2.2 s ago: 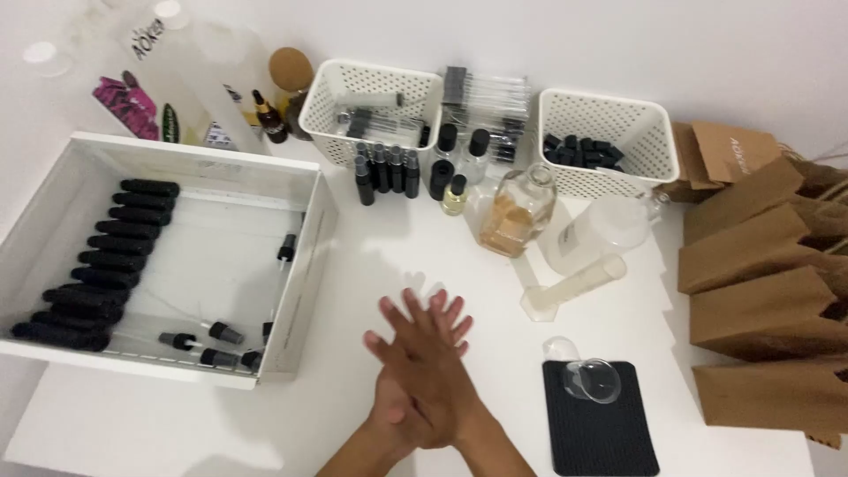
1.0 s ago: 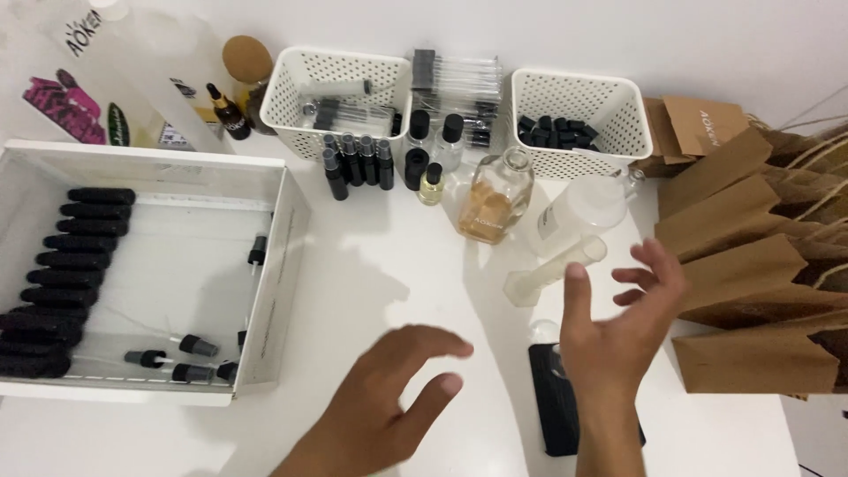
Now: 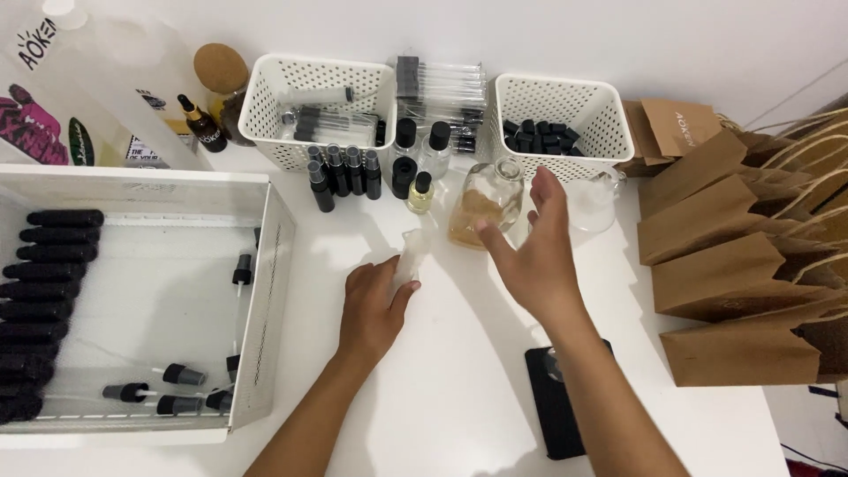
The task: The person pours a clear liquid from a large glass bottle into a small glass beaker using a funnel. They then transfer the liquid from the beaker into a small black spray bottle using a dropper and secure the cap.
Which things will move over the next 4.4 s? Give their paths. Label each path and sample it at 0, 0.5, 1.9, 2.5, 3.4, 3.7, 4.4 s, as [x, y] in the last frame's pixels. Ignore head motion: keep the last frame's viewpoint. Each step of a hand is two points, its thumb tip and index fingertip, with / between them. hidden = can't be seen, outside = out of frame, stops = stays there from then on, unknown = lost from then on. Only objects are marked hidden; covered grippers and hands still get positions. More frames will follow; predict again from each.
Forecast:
translucent plastic graduated cylinder: [408, 264] [410, 255] [421, 251] stops
large glass bottle of amber liquid: [485, 205] [481, 204] [522, 252] [496, 247] [495, 241] stops
right hand: [483, 229]/[546, 174] [466, 230]/[518, 168] [509, 290]/[545, 191] [499, 291]/[483, 206] [503, 289]/[468, 210] [502, 287]/[461, 212] [504, 287]/[456, 213]

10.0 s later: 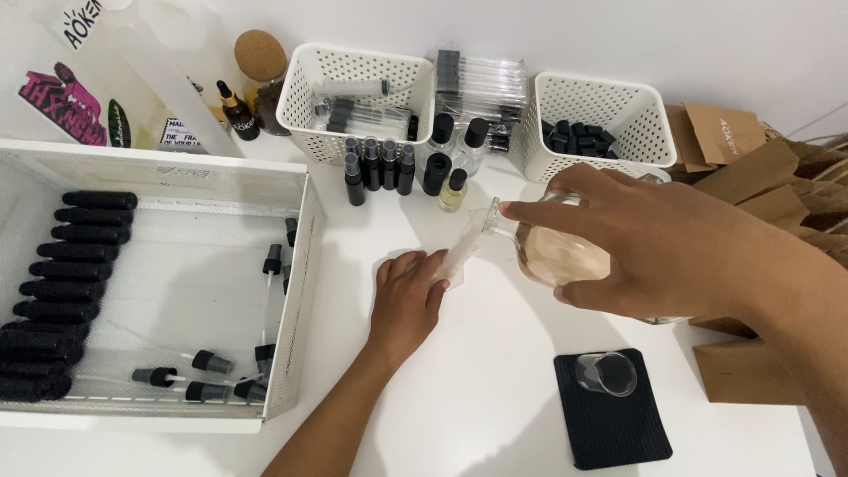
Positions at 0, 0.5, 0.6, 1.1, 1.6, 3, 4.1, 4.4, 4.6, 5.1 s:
large glass bottle of amber liquid: [560, 241] [561, 241] [561, 242] [561, 241] [550, 250] [531, 192] stops
white plastic squeeze wash bottle: hidden hidden hidden hidden hidden [628, 211] [617, 223] [641, 259] [626, 276] [622, 277]
right hand: [568, 291]/[506, 211] [568, 290]/[509, 211] [567, 291]/[506, 210] [568, 292]/[507, 209] [560, 301]/[516, 214] [528, 217]/[574, 157] [580, 250]/[645, 205] [603, 296]/[676, 223] [601, 324]/[651, 232] [597, 322]/[650, 230]

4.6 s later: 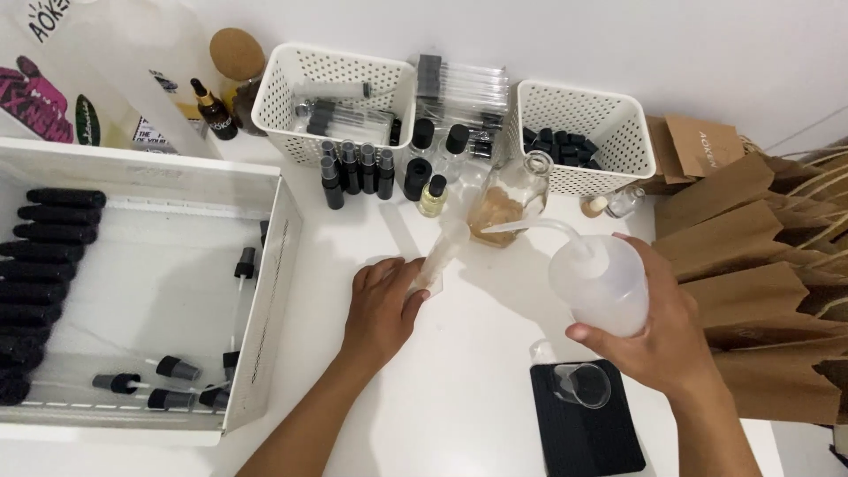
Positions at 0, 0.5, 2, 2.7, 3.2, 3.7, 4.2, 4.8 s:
white plastic squeeze wash bottle: [600, 286] [596, 287] [602, 283] [615, 281] [625, 278] [642, 277] [659, 271] [633, 275]
right hand: [575, 334]/[625, 242] [570, 332]/[625, 241] [578, 327]/[630, 237] [588, 324]/[638, 237] [596, 322]/[646, 229] [611, 320]/[674, 220] [622, 320]/[693, 213] [602, 320]/[663, 221]

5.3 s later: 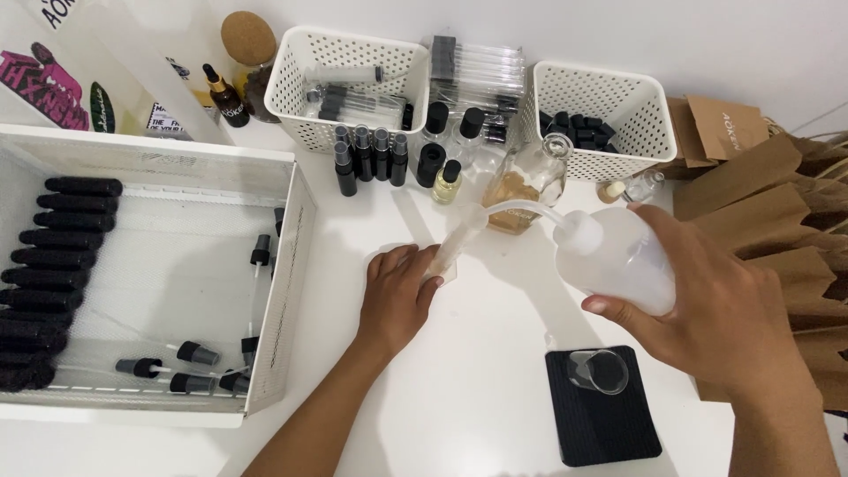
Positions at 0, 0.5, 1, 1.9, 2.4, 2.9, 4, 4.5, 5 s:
white plastic squeeze wash bottle: [617, 261] [653, 255] [664, 253] [624, 260] [640, 257] [611, 254] [608, 208] stops
left hand: [435, 278]/[438, 251] [435, 279]/[436, 251] [436, 279]/[436, 249] [435, 279]/[437, 251] [435, 279]/[436, 251] [436, 279]/[437, 251] [424, 279]/[429, 240] [419, 271]/[427, 260] [417, 271]/[420, 253]
right hand: [592, 308]/[634, 207] [620, 297]/[678, 200] [629, 297]/[691, 195] [598, 307]/[637, 204] [615, 301]/[664, 206] [592, 302]/[634, 208] [676, 237]/[755, 198] [541, 383]/[542, 376] [553, 398]/[547, 399]

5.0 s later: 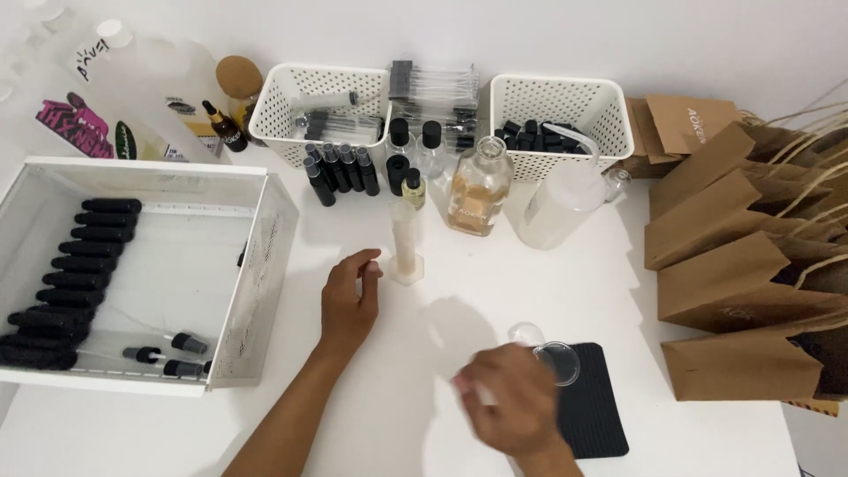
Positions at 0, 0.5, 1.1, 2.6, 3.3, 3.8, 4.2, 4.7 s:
translucent plastic graduated cylinder: [405, 240] [405, 240] [405, 240] [470, 272] [480, 280] [495, 278] [495, 275] [501, 272]
small clear glass beaker: [556, 363] [539, 342] [378, 281] [405, 279] [409, 282] stops
left hand: [372, 269]/[377, 254] [380, 308]/[372, 279] [389, 300]/[364, 265] [390, 297]/[378, 258] [392, 299]/[383, 262] [395, 296]/[392, 261] stops
right hand: [463, 375]/[463, 378] [508, 360]/[535, 314] [402, 287]/[431, 242] [458, 287]/[460, 257] [434, 290]/[437, 257] [456, 291]/[453, 253] [456, 288]/[450, 248] [460, 284]/[457, 244]

